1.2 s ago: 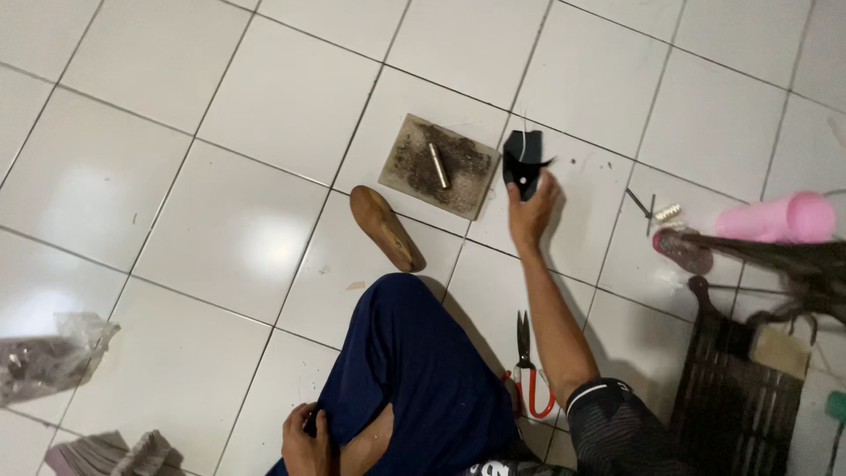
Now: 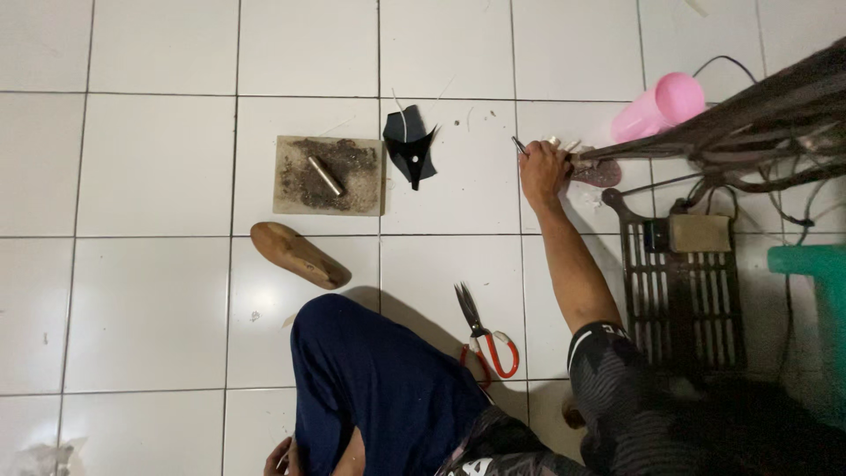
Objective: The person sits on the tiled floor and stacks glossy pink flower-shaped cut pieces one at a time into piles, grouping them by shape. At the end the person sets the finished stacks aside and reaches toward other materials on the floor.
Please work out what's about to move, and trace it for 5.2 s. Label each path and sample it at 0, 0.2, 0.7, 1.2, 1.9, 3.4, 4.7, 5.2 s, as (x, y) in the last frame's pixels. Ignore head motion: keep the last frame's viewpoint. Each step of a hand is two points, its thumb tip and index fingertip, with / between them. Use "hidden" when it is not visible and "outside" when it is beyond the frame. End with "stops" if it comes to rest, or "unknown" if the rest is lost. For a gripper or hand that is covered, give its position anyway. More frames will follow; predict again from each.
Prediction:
black leather shoe piece: (410, 148) (410, 148) (420, 142) (450, 161) stops
worn square cutting board: (329, 176) (329, 176) (330, 176) (348, 191) (360, 203) hidden (217, 400) (210, 414)
cylindrical metal punch: (325, 176) (325, 176) (325, 176) (344, 193) (383, 195) hidden (210, 436) hidden
left hand: (294, 426)/(285, 425) (277, 396)/(272, 391) (353, 229)/(331, 190) (376, 252)/(354, 210) (381, 264)/(366, 240) outside outside outside
right hand: (521, 157)/(529, 152) (517, 166)/(526, 158) (388, 198)/(388, 167) (348, 207)/(355, 180) (386, 205)/(396, 192) (213, 283)/(217, 274) (206, 396)/(217, 379) (221, 421)/(190, 407)

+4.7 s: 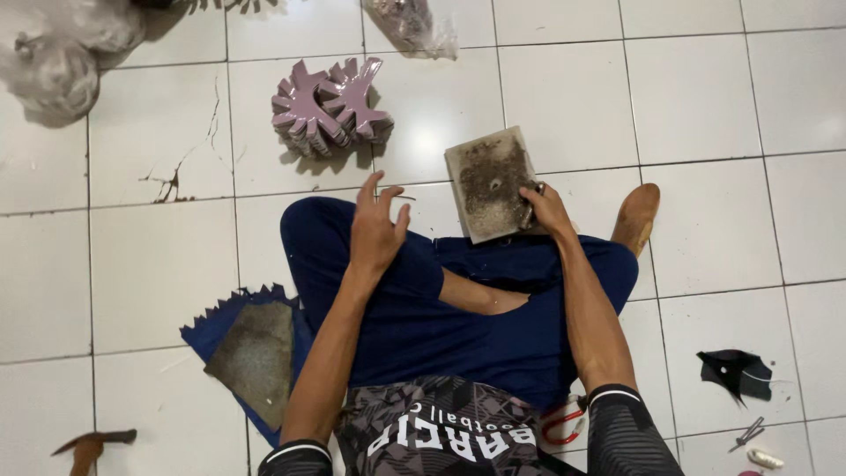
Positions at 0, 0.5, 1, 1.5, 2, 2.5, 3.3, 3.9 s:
worn square cutting board: (493, 184) (491, 183) (564, 192) (570, 186) stops
cylindrical metal punch: (531, 206) hidden hidden hidden (679, 370) (679, 370) hidden hidden
left hand: (406, 210)/(399, 190) (386, 196)/(383, 196) (520, 206)/(518, 180) (502, 231)/(507, 201) (435, 227)/(427, 209) (190, 311)/(177, 302) (214, 191)/(198, 168) (258, 121)/(242, 110)
right hand: (516, 181)/(518, 184) (496, 197)/(507, 169) (576, 222)/(582, 180) (676, 306)/(685, 304) (677, 292)/(704, 301) (582, 233)/(606, 222) (486, 165)/(477, 127) (374, 38)/(385, 31)

